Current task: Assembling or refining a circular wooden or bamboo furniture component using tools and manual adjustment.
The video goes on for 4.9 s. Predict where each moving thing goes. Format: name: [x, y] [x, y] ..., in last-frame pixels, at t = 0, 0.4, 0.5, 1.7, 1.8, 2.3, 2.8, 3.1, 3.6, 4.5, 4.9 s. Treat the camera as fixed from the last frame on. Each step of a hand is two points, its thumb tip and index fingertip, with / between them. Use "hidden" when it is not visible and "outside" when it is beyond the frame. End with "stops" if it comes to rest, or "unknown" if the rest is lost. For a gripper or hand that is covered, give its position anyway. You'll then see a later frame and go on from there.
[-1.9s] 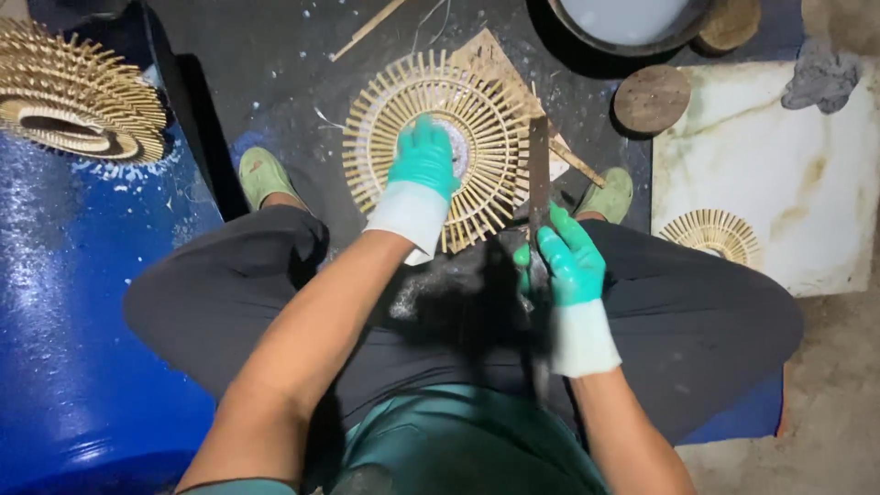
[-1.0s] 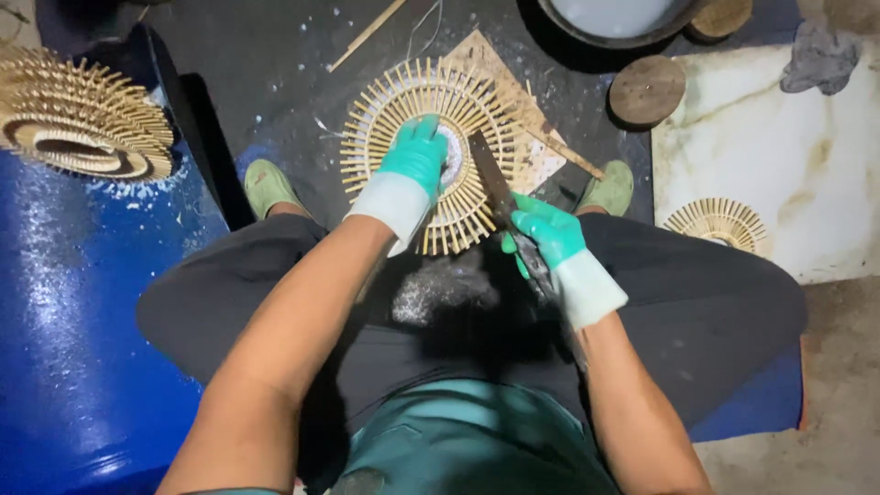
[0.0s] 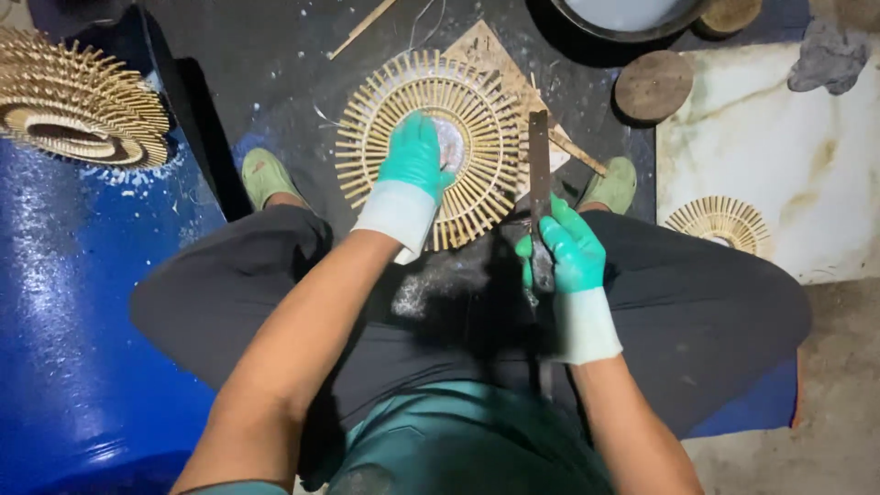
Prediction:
round bamboo sunburst frame: [432, 148] [427, 152] [425, 159] [423, 156] [423, 151] [422, 164] [426, 154] [423, 153] [424, 148] [429, 141] [431, 158]
long flat metal bar tool: [542, 253] [524, 255] [530, 258] [539, 282] [552, 283] [554, 288] [521, 260] [551, 282] [551, 268] [521, 252] [537, 268]
left hand: [448, 179]/[437, 133] [438, 181]/[442, 132] [439, 182]/[444, 137] [426, 178]/[444, 142] [427, 176]/[445, 142] [429, 176]/[449, 149] [440, 185]/[432, 125] [434, 182]/[428, 125] [431, 180]/[435, 129] [443, 185]/[446, 126] [444, 173]/[453, 133]
right hand: [545, 226]/[539, 205] [525, 217]/[513, 201] [522, 222]/[510, 203] [550, 245]/[533, 231] [554, 239]/[537, 232] [558, 239]/[541, 234] [526, 223]/[507, 213] [559, 239]/[542, 232] [559, 229]/[547, 238] [533, 223]/[515, 205] [535, 226]/[518, 210]

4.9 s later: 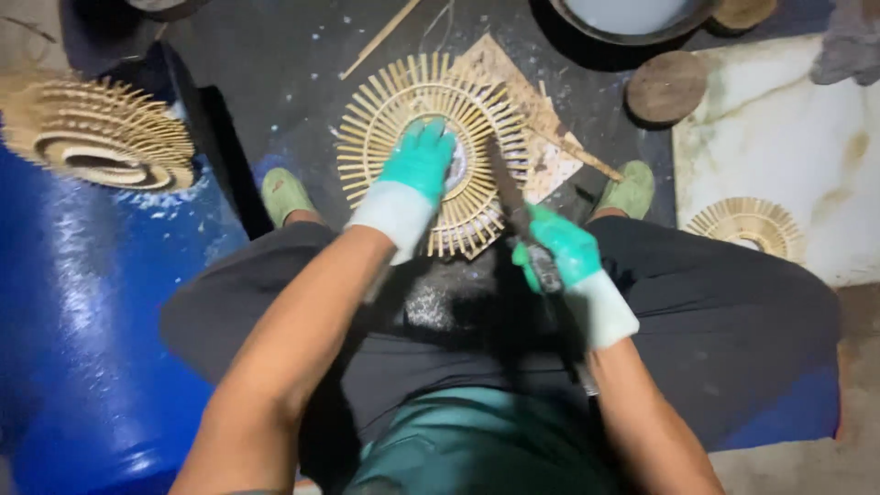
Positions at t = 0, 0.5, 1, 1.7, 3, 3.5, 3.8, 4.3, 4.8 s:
round bamboo sunburst frame: [433, 155] [434, 151] [436, 155] [433, 161] [416, 176] [427, 188] [443, 182] [417, 175] [431, 183]
long flat metal bar tool: [542, 263] [536, 255] [535, 253] [483, 138] stops
small round disc with wooden handle: [435, 158] [435, 152] [437, 156] [431, 165] [417, 180] [430, 191] [443, 186] [420, 180] [435, 188]
left hand: [447, 170]/[454, 129] [435, 173]/[457, 131] [440, 167]/[464, 140] [371, 166]/[370, 145] [380, 182]/[376, 168] [402, 206]/[403, 193] [380, 196]/[388, 179] [399, 208]/[388, 174] [407, 204]/[400, 183]
right hand: [539, 220]/[521, 205] [540, 208]/[521, 189] [541, 205]/[526, 189] [539, 149]/[544, 129] [428, 121]/[469, 147] [425, 143]/[456, 153] [447, 49]/[475, 82] [406, 143]/[433, 137] [414, 145]/[437, 138]

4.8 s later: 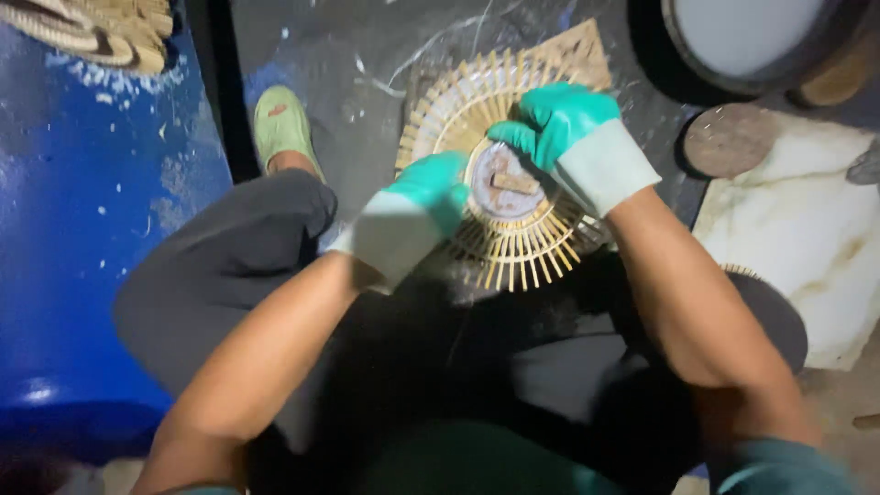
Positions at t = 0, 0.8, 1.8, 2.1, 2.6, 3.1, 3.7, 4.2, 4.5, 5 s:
round bamboo sunburst frame: [503, 172] [510, 143] [505, 152] [497, 142] [497, 141] [509, 149] [502, 145] [498, 142] [501, 148] [502, 160]
small round disc with wooden handle: [507, 180] [505, 152] [509, 159] [497, 152] [496, 151] [508, 159] [500, 155] [497, 152] [500, 158] [503, 170]
left hand: [457, 182]/[457, 152] [447, 123]/[460, 101] [463, 187]/[461, 154] [427, 151]/[434, 135] [459, 125]/[471, 89] [455, 142]/[460, 109] [443, 140]/[446, 119] [443, 130]/[446, 102] [456, 137]/[451, 101] [452, 155]/[458, 145]
right hand: [507, 121]/[537, 120] [572, 156]/[563, 200] [531, 104]/[556, 124] [680, 2]/[652, 40] [549, 168]/[553, 216] [556, 170]/[558, 207] [547, 170]/[546, 215] [546, 167]/[538, 196] [554, 153]/[557, 189] [538, 122]/[564, 145]

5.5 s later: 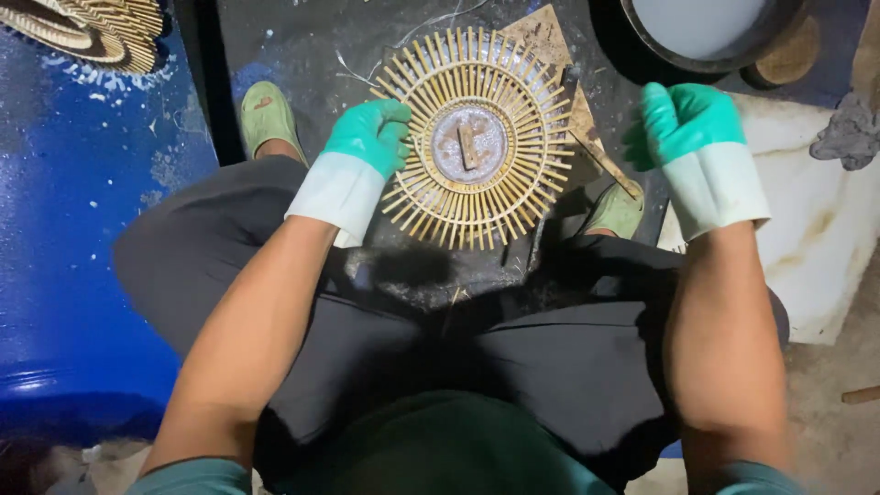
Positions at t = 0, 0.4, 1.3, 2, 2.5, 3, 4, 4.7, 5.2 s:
round bamboo sunburst frame: [470, 139] [464, 162] [466, 162] [465, 146] [464, 161] [472, 147] [454, 135] [489, 136] [457, 136]
small round disc with wooden handle: [469, 144] [464, 167] [466, 167] [467, 151] [465, 165] [472, 151] [456, 139] [470, 143] [470, 143]
left hand: [401, 116]/[408, 112] [429, 147]/[423, 139] [440, 144]/[440, 134] [411, 163]/[406, 123] [430, 204]/[424, 143] [424, 191]/[420, 144] [481, 261]/[487, 193] [365, 174]/[353, 97] [380, 142]/[368, 113]
right hand: [647, 87]/[637, 121] [496, 127]/[521, 142] [478, 127]/[504, 152] [584, 89]/[601, 112] [450, 117]/[476, 120] [546, 56]/[551, 54] [711, 70]/[706, 72] [643, 144]/[641, 109] [538, 132]/[541, 134]

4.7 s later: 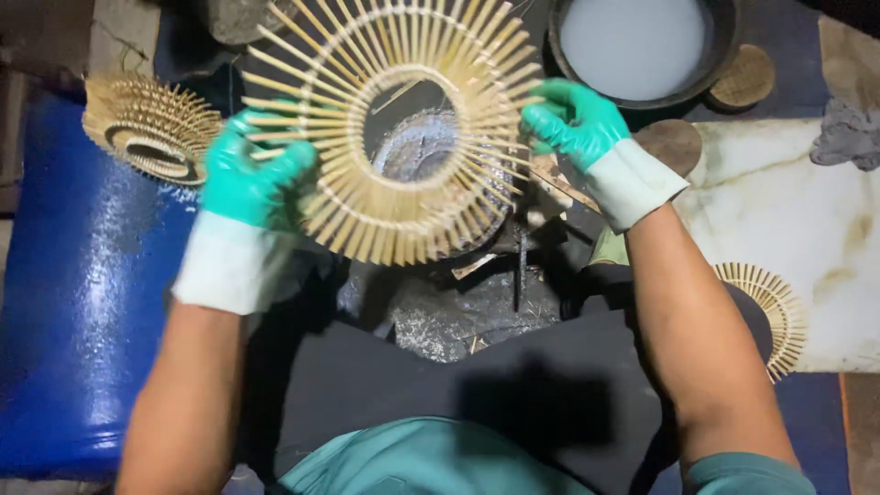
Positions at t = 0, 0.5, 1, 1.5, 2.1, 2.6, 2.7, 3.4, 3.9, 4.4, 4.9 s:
round bamboo sunburst frame: [401, 124] [441, 165] [450, 158] [441, 163] [438, 165] [434, 180] [436, 182] [437, 189] [417, 151] [417, 169] [441, 180]
small round disc with wooden handle: [428, 154] [428, 154] [428, 154] [438, 158] [439, 162] [435, 176] [437, 178] [438, 186] [443, 152] [410, 165] [430, 178]
left hand: [316, 151]/[301, 106] [390, 185]/[380, 166] [403, 181]/[374, 149] [444, 191]/[463, 134] [443, 189]/[460, 146] [431, 187]/[433, 173] [429, 186]/[434, 175] [435, 203]/[442, 191] [410, 166]/[418, 148] [333, 175]/[339, 166] [369, 193]/[354, 187]
right hand: [531, 113]/[535, 95] [494, 144]/[502, 147] [500, 138]/[513, 145] [501, 146]/[525, 148] [554, 98]/[572, 100] [561, 92]/[577, 94] [562, 92]/[578, 95] [555, 104]/[571, 105] [539, 106]/[542, 101] [504, 151]/[507, 164] [521, 149]/[533, 157]

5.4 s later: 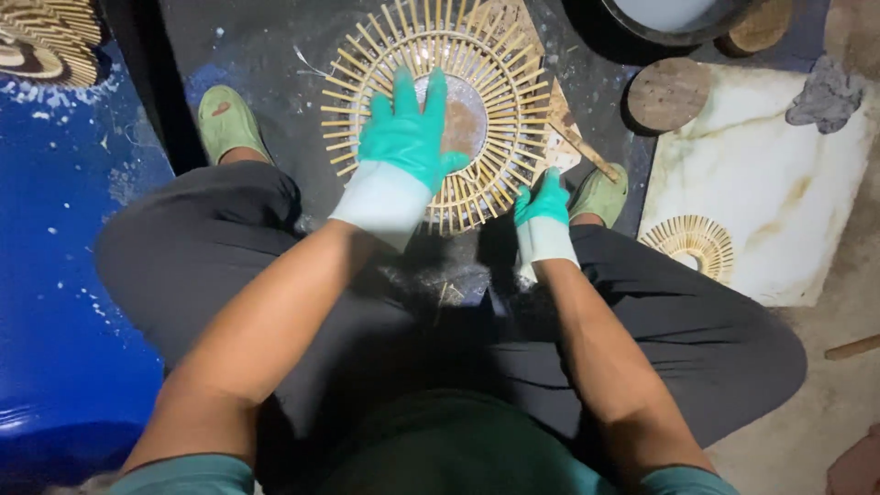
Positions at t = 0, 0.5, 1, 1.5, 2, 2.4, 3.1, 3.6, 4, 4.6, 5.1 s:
round bamboo sunburst frame: [436, 115] [443, 119] [451, 119] [454, 117] [461, 110] [460, 110] [468, 103] [461, 100] [462, 95] [463, 105] [466, 104]
long flat metal bar tool: [523, 206] [678, 195] [595, 319] [601, 322] [607, 321] [724, 291] [597, 284] [583, 291] [571, 269] stops
small round disc with wooden handle: [440, 120] [450, 122] [459, 122] [461, 122] [463, 114] [462, 115] [472, 106] [465, 104] [467, 100] [468, 110] [468, 108]
left hand: [461, 162]/[438, 68] [468, 167]/[470, 79] [475, 156]/[496, 92] [472, 151]/[499, 104] [471, 152]/[499, 121] [473, 161]/[480, 95] [478, 158]/[492, 81] [480, 154]/[496, 92] [478, 159]/[502, 88] [480, 161]/[504, 95] [482, 156]/[505, 105]
right hand: [524, 188]/[552, 168] [679, 186]/[644, 174] [544, 258]/[539, 233] [542, 265]/[539, 239] [569, 236]/[553, 221] [635, 232]/[627, 211] [591, 234]/[573, 206] [584, 243]/[573, 214] [579, 230]/[561, 204] [571, 237]/[555, 208] [571, 238]/[556, 215]

